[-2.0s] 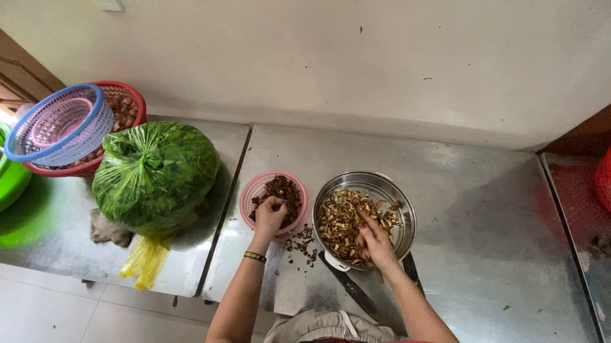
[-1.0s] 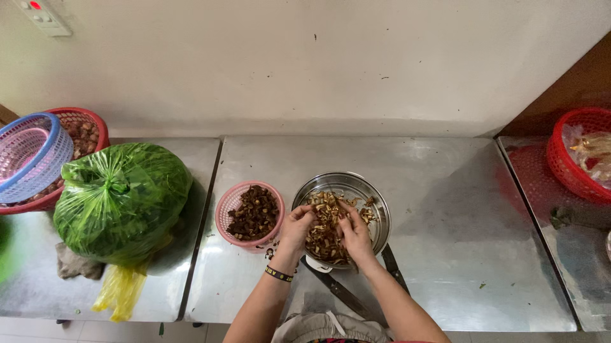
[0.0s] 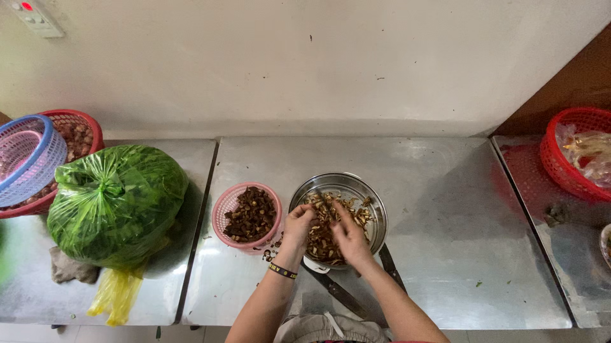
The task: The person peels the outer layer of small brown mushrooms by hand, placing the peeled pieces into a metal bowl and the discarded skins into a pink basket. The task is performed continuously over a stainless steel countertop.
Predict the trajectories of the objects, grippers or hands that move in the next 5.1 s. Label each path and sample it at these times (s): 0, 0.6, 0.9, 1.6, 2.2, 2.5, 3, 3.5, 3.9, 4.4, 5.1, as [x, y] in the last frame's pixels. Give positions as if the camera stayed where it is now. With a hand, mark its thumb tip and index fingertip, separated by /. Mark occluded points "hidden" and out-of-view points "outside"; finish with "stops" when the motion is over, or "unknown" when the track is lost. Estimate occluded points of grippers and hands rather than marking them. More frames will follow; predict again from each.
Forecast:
small brown mushroom: [313, 210] [312, 207] [314, 210] [314, 209] [315, 208] [325, 216] [318, 216] [320, 217] [314, 216] stops
left hand: [314, 210]/[315, 206] [314, 205]/[314, 203] [318, 210]/[321, 207] [318, 210]/[320, 206] [321, 213]/[322, 207] [323, 215]/[326, 212] [321, 219]/[323, 218] [319, 220]/[321, 220] [318, 216]/[320, 219] stops
right hand: [336, 227]/[338, 205] [342, 216]/[342, 195] [327, 224]/[325, 204] [329, 226]/[326, 204] [350, 216]/[347, 230] [345, 222]/[341, 215] [346, 220]/[342, 208] [334, 228]/[326, 215] [332, 237]/[327, 212] [338, 232]/[332, 212] [344, 216]/[340, 201]

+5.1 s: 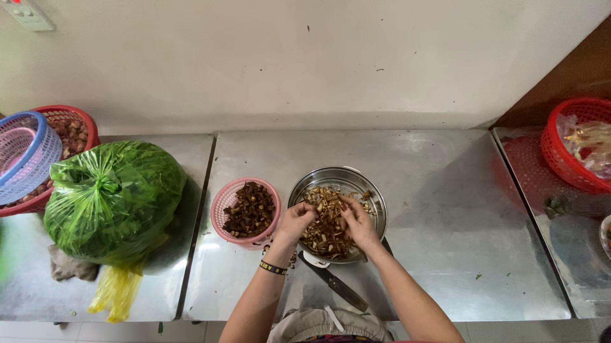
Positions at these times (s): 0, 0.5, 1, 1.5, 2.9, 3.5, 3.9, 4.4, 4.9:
small dark-bladed knife: [350, 221] [330, 221] [336, 220] [336, 226] [331, 221] [333, 219] [338, 228] [334, 226] [363, 232]
left hand: [314, 212]/[317, 211] [318, 208]/[323, 208] [315, 208]/[319, 208] [319, 211]/[321, 211] [317, 211]/[321, 212] [325, 212]/[329, 214] [325, 216]/[325, 217] stops
right hand: [343, 210]/[340, 195] [329, 224]/[326, 208] [338, 224]/[332, 204] [332, 222]/[324, 211] [331, 228]/[327, 209] [334, 223]/[331, 209] [336, 220]/[331, 212] [334, 232]/[329, 213] [356, 217]/[352, 205]

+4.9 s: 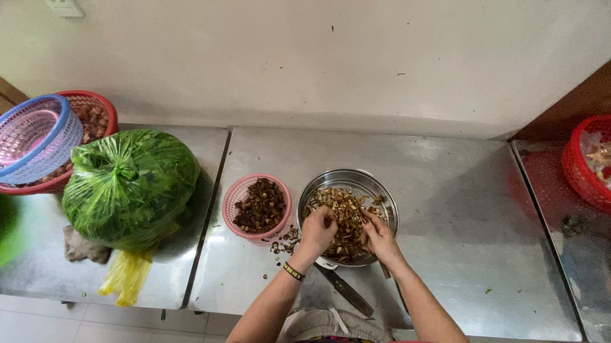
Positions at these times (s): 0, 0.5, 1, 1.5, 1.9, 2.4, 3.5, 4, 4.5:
small dark-bladed knife: [371, 236] [367, 237] [346, 239] [333, 232] [336, 228] [333, 228] [312, 260] [311, 246] [331, 233]
small brown mushroom: hidden hidden [282, 210] [312, 215] [314, 217] [312, 221] [294, 251] [281, 236] [317, 221]
left hand: [333, 222]/[330, 218] [273, 214]/[276, 209] [281, 205]/[286, 204] [313, 211]/[315, 208] [313, 214]/[315, 210] [310, 216]/[313, 214] [293, 263]/[293, 261] [282, 239]/[284, 231] [314, 216]/[317, 212]
right hand: [365, 221]/[362, 208] [360, 225]/[355, 209] [342, 231]/[336, 216] [336, 231]/[324, 215] [340, 230]/[329, 212] [337, 225]/[324, 225] [296, 245]/[290, 238] [310, 243]/[302, 229] [331, 239]/[329, 217]

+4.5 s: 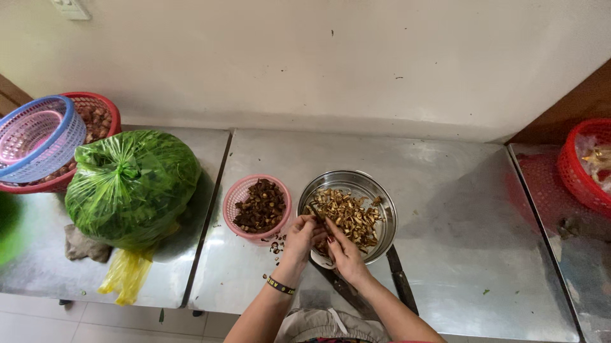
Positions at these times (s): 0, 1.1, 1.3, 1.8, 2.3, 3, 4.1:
small dark-bladed knife: [330, 234] [336, 228] [336, 224] [339, 227] [364, 225] [340, 221] [340, 226]
small brown mushroom: [316, 222] [321, 216] [325, 218] [323, 215] stops
left hand: [313, 217]/[317, 214] [326, 212]/[330, 211] [330, 213]/[333, 212] [326, 211]/[331, 209] [322, 205]/[327, 206] [330, 208]/[334, 208] [323, 212]/[328, 212]
right hand: [330, 241]/[328, 218] [334, 232]/[332, 209] [334, 226]/[333, 211] [337, 231]/[335, 207] [358, 210]/[354, 196] [338, 223]/[337, 207] [337, 230]/[333, 208]

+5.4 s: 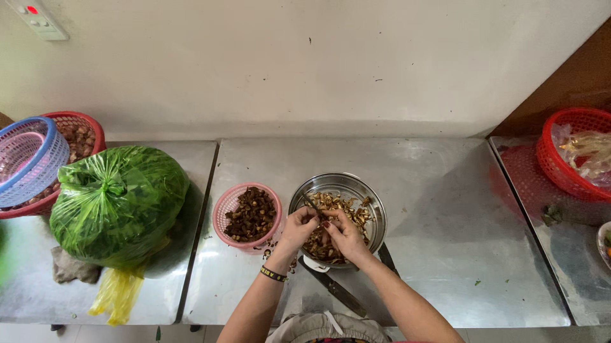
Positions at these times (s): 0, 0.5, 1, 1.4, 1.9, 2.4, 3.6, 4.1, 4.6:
small dark-bladed knife: [329, 225] [331, 228] [328, 225] [326, 229] [331, 227] [345, 224] [342, 238] [361, 245] [358, 245]
left hand: [319, 217]/[319, 218] [315, 216]/[318, 215] [320, 216]/[321, 217] [313, 218]/[319, 217] [317, 217]/[320, 217] [314, 216]/[316, 217] [320, 227]/[319, 227] [327, 231]/[322, 225] [258, 224]/[258, 220]
right hand: [327, 224]/[323, 215] [331, 236]/[327, 212] [325, 229]/[324, 209] [326, 233]/[320, 214] [333, 222]/[324, 214] [343, 215]/[337, 202] [335, 225]/[328, 220] [354, 229]/[350, 218] [349, 233]/[345, 215]

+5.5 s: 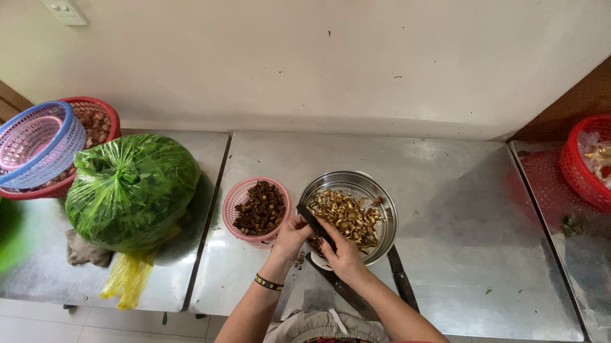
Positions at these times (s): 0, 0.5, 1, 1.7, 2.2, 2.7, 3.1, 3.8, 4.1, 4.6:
small dark-bladed knife: [323, 232] [356, 233] [352, 231] [360, 232] [340, 229] [341, 230] [370, 242] [359, 244] [328, 240] [302, 245]
small brown mushroom: [305, 222] [319, 218] [326, 218] [325, 217] [327, 219] [327, 220] hidden hidden hidden hidden
small brown mushroom: hidden hidden hidden hidden hidden hidden hidden [270, 209] [288, 219] [283, 232]
left hand: [315, 225]/[318, 220] [320, 219]/[323, 213] [327, 218]/[329, 217] [326, 220]/[328, 217] [328, 221]/[332, 218] [332, 221]/[334, 220] [332, 223]/[330, 221] [280, 207]/[277, 200] [290, 220]/[295, 214] [289, 233]/[293, 221]
right hand: [322, 241]/[320, 218] [352, 229]/[350, 209] [347, 227]/[345, 208] [353, 221]/[349, 203] [342, 231]/[337, 214] [342, 235]/[338, 216] [362, 226]/[358, 211] [353, 231]/[349, 213] [327, 235]/[316, 218] [304, 254]/[296, 230]

